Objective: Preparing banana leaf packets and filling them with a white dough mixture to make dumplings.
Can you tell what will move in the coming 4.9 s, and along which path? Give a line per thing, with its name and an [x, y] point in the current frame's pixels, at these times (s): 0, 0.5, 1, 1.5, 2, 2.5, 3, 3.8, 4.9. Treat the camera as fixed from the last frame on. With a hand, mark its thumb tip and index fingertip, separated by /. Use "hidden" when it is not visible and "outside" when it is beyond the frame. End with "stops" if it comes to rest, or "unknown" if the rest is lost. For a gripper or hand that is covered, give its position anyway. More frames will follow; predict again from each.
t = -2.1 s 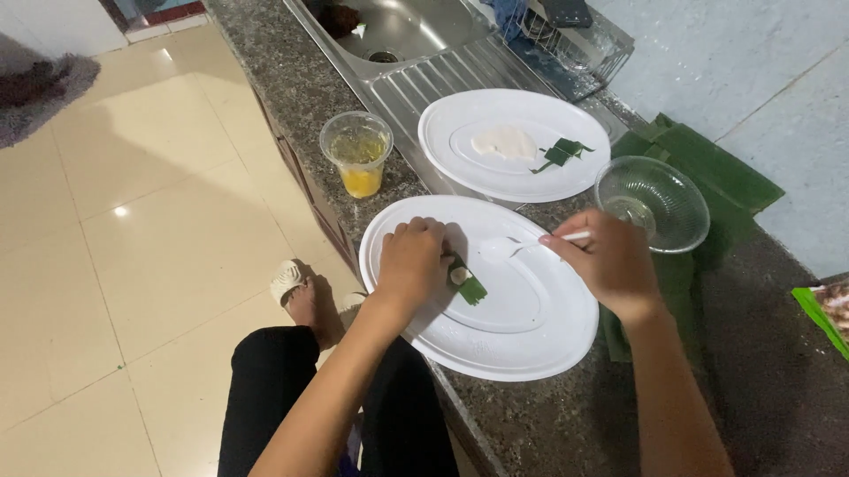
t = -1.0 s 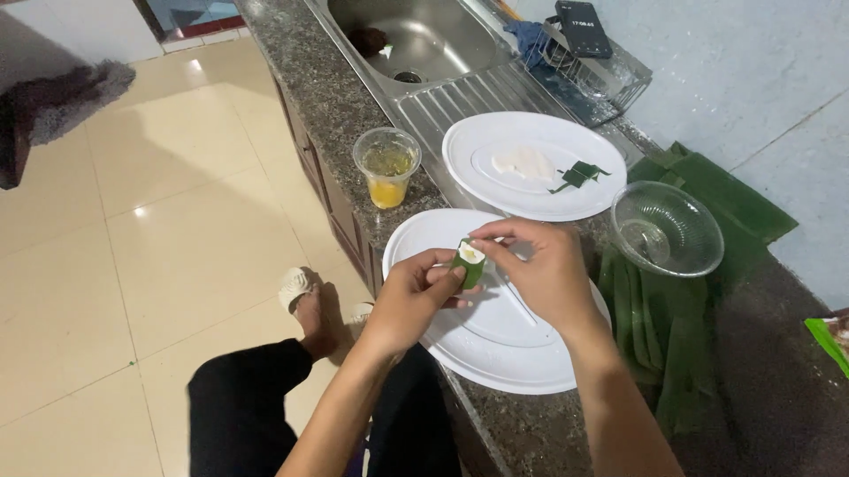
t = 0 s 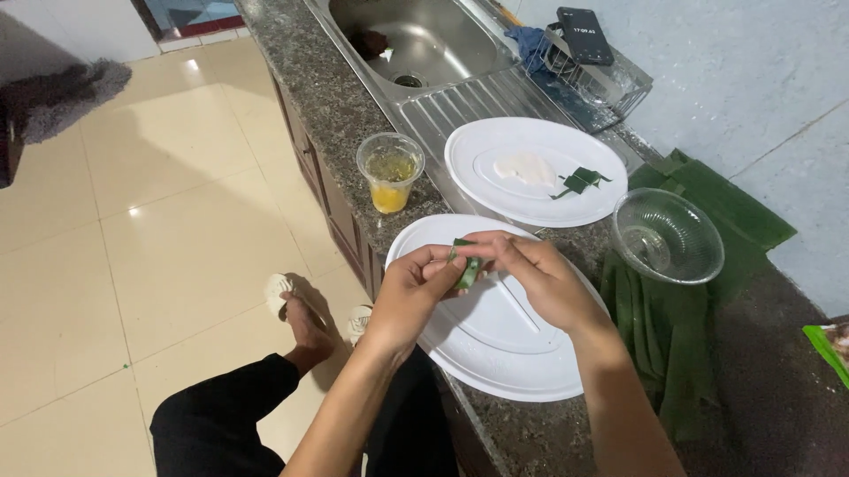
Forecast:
left hand: [467, 263]/[472, 254] [471, 269]/[468, 260] [474, 271]/[471, 264] [474, 282]/[474, 274] [477, 282]/[475, 275] [472, 270]/[469, 267] [464, 254]/[465, 245] [462, 251]/[468, 242] [468, 259]/[468, 255]
right hand: [498, 236]/[457, 251] [479, 249]/[476, 249] [474, 253]/[470, 250] [469, 251]/[465, 251] [468, 252]/[465, 253] [484, 257]/[475, 251] [489, 257]/[484, 247] [467, 259]/[459, 244] [481, 257]/[477, 254]

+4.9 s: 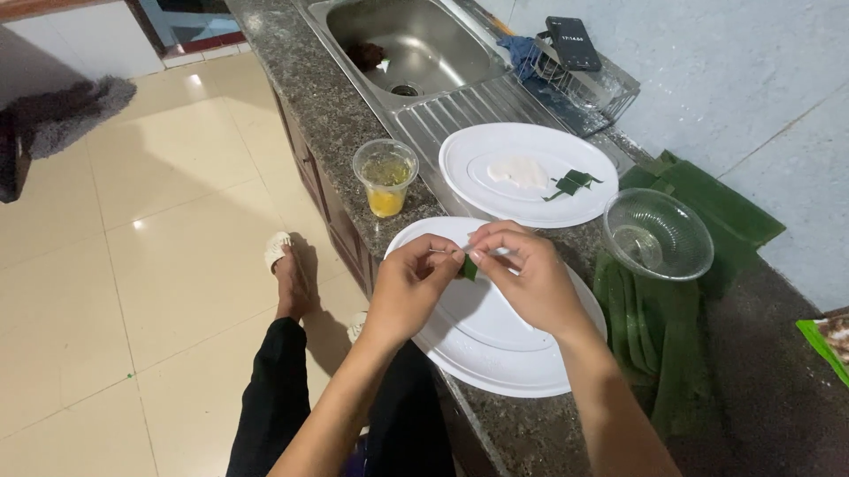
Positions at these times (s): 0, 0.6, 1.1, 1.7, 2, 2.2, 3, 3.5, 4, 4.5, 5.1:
banana leaf packet with dough filling: [467, 265] [468, 266] [474, 260] [468, 264] [468, 268] [472, 264] [449, 259] [442, 264] [450, 266] [469, 264] [464, 269]
wide banana leaf strip: hidden hidden [675, 374] [675, 374] [677, 375] [673, 361] [647, 337] [684, 365] [684, 375] [684, 375] [692, 358]
left hand: [461, 259]/[461, 256] [467, 260]/[449, 247] [479, 269]/[456, 243] [458, 271]/[472, 258] [459, 273]/[473, 263] [461, 272]/[479, 259] [448, 264]/[456, 255] [440, 268]/[448, 260] [446, 271]/[455, 259] [467, 272]/[475, 262] [461, 275]/[470, 266]
right hand: [473, 257]/[469, 254] [471, 253]/[467, 253] [475, 254]/[470, 252] [666, 336]/[678, 319] [679, 330]/[686, 325] [684, 309]/[689, 292] [661, 287]/[662, 285] [671, 312]/[682, 310] [703, 291]/[712, 288] [637, 312]/[657, 312] [685, 310]/[683, 305]

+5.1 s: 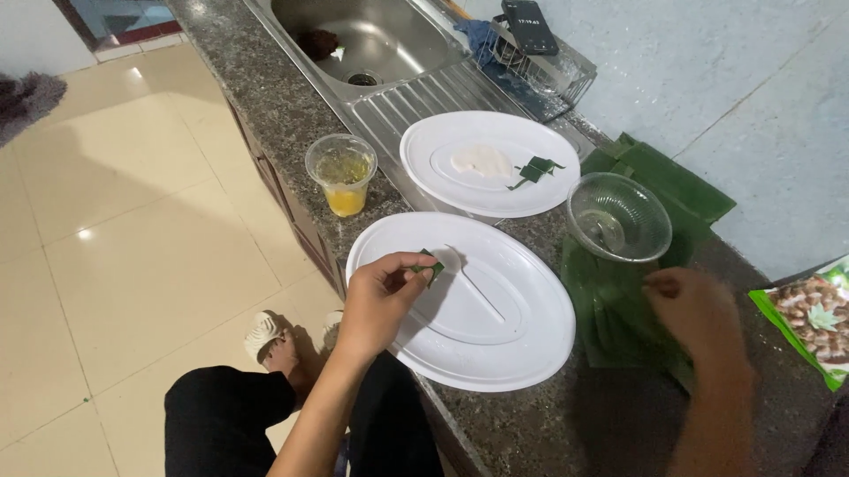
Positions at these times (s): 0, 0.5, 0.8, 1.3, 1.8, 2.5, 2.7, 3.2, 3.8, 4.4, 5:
banana leaf packet with dough filling: [431, 266] [436, 269] [440, 272] [440, 273] [445, 271] [473, 254] [482, 249] [446, 199] [382, 243] [451, 209] [445, 211]
thin banana leaf tying strip: hidden hidden hidden hidden hidden [504, 278] [469, 282] [440, 224] [481, 245] [460, 282] [447, 285]
wide banana leaf strip: [657, 338] [682, 371] stops
tapered banana leaf strip: [626, 302] [659, 318] [666, 320] [658, 319] [661, 332] [678, 348] stops
left hand: [428, 273]/[437, 263] [434, 277]/[442, 265] [439, 279]/[447, 269] [440, 279]/[449, 269] [445, 278]/[454, 268] [492, 239]/[515, 268] [480, 236]/[488, 242] [438, 187]/[448, 185] [381, 243]/[385, 244] [456, 221]/[459, 212] [452, 223]/[456, 219]
right hand: [649, 289]/[647, 284] [706, 327]/[698, 315] [740, 382]/[749, 371] [662, 306]/[673, 301] [667, 312]/[666, 304] [490, 328]/[498, 338] [464, 339]/[464, 346] [443, 312]/[447, 255] [531, 211]/[529, 207] [479, 232]/[471, 215] [467, 225]/[459, 217]

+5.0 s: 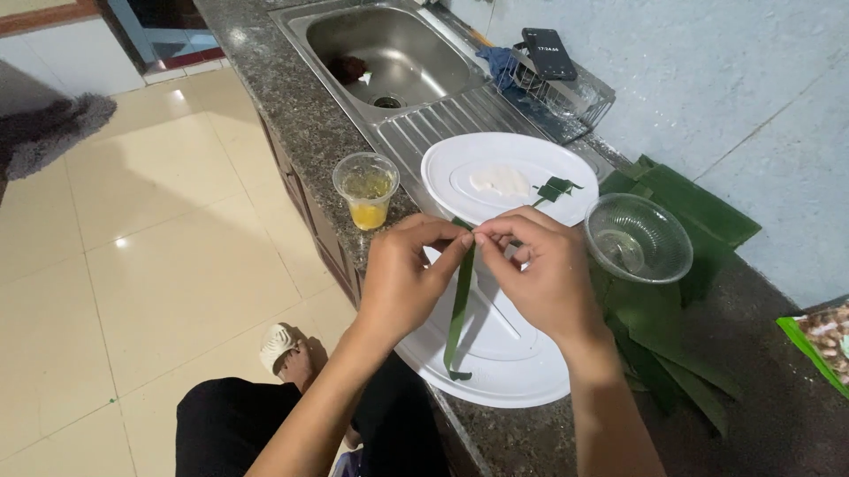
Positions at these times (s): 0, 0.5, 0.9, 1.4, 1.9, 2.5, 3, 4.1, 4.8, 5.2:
banana leaf packet with dough filling: [462, 227] [464, 226] [384, 196] [468, 219] [459, 229] [502, 292] [483, 279] [455, 260] [456, 246] [457, 240]
thin banana leaf tying strip: [462, 297] [464, 318] [461, 208] [484, 254] [512, 306] [519, 259] [500, 247] [462, 268] [465, 275] [458, 273]
narrow torn banana leaf strip: hidden hidden [661, 200] hidden hidden hidden hidden [656, 394] stops
left hand: [468, 238]/[472, 234] [469, 239]/[472, 235] [377, 196]/[383, 190] [464, 223]/[473, 218] [455, 236]/[454, 223] [502, 298]/[505, 290] [480, 288]/[479, 278] [456, 262]/[460, 268] [454, 241]/[459, 243] [450, 235]/[452, 234]
right hand: [482, 239]/[475, 232] [487, 238]/[483, 233] [742, 220]/[748, 227] [522, 290]/[521, 307] [699, 310]/[696, 315] [546, 230]/[538, 226] [487, 263]/[480, 271] [469, 267]/[465, 263] [470, 284]/[460, 270] [460, 287]/[472, 264]

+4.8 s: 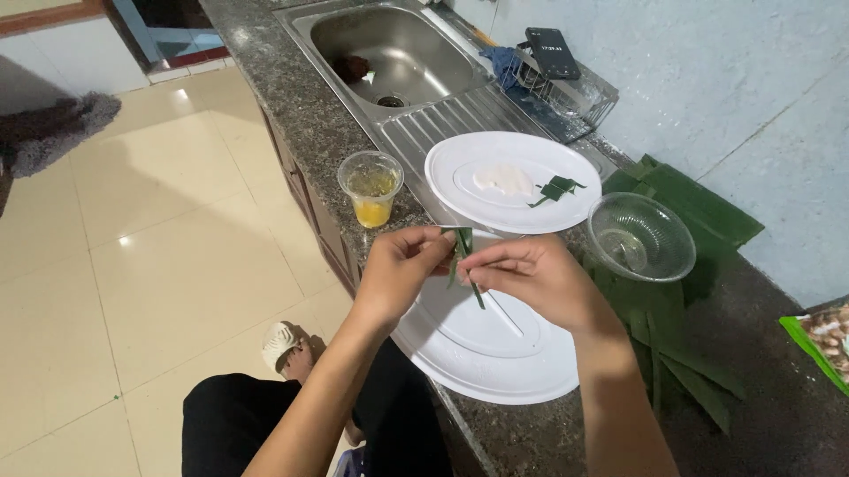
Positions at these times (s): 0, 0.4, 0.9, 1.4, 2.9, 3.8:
banana leaf packet with dough filling: [459, 242] [460, 236] [461, 240] [468, 257] [460, 301] [459, 310]
left hand: [457, 238]/[462, 240] [453, 232]/[455, 230] [453, 233]/[455, 229] [465, 252]/[468, 251] [462, 301]/[454, 302] [457, 300]/[455, 297]
right hand: [473, 280]/[463, 266] [463, 283]/[475, 260] [470, 283]/[465, 267] [477, 270]/[472, 249] [465, 312]/[476, 284] [474, 310]/[465, 303]

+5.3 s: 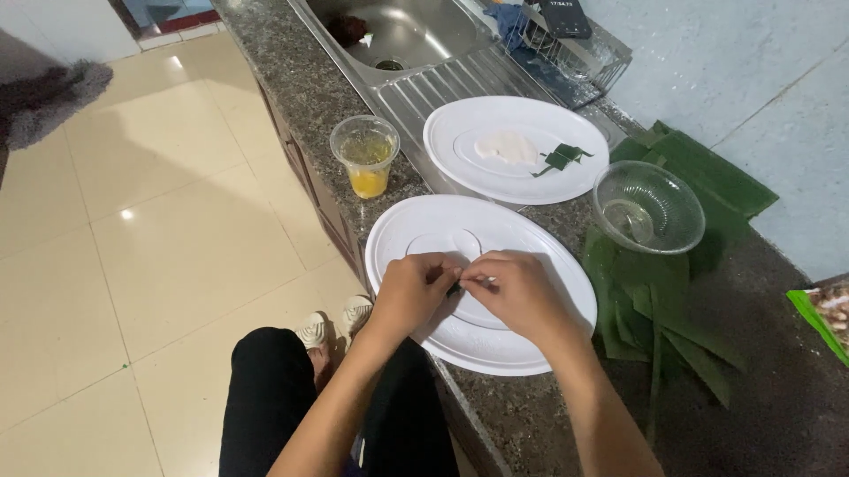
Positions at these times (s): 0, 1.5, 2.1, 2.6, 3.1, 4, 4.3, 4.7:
banana leaf packet with dough filling: [454, 285] [458, 277] [459, 278] [452, 277] [444, 274] [447, 267] [450, 255] [458, 253]
thin banana leaf tying strip: hidden hidden hidden hidden hidden hidden [463, 258] [484, 257]
left hand: [458, 272]/[459, 273] [450, 283]/[452, 283] [449, 285]/[450, 286] [444, 291]/[445, 290] [429, 288]/[432, 285] [441, 275]/[435, 257] [444, 256]/[438, 243] [455, 254]/[444, 239]
right hand: [464, 281]/[461, 277] [466, 282]/[469, 269] [469, 269]/[469, 249] [469, 274]/[462, 268] [470, 276]/[457, 272] [471, 282]/[457, 280] [472, 268]/[464, 259] [464, 261]/[459, 265]

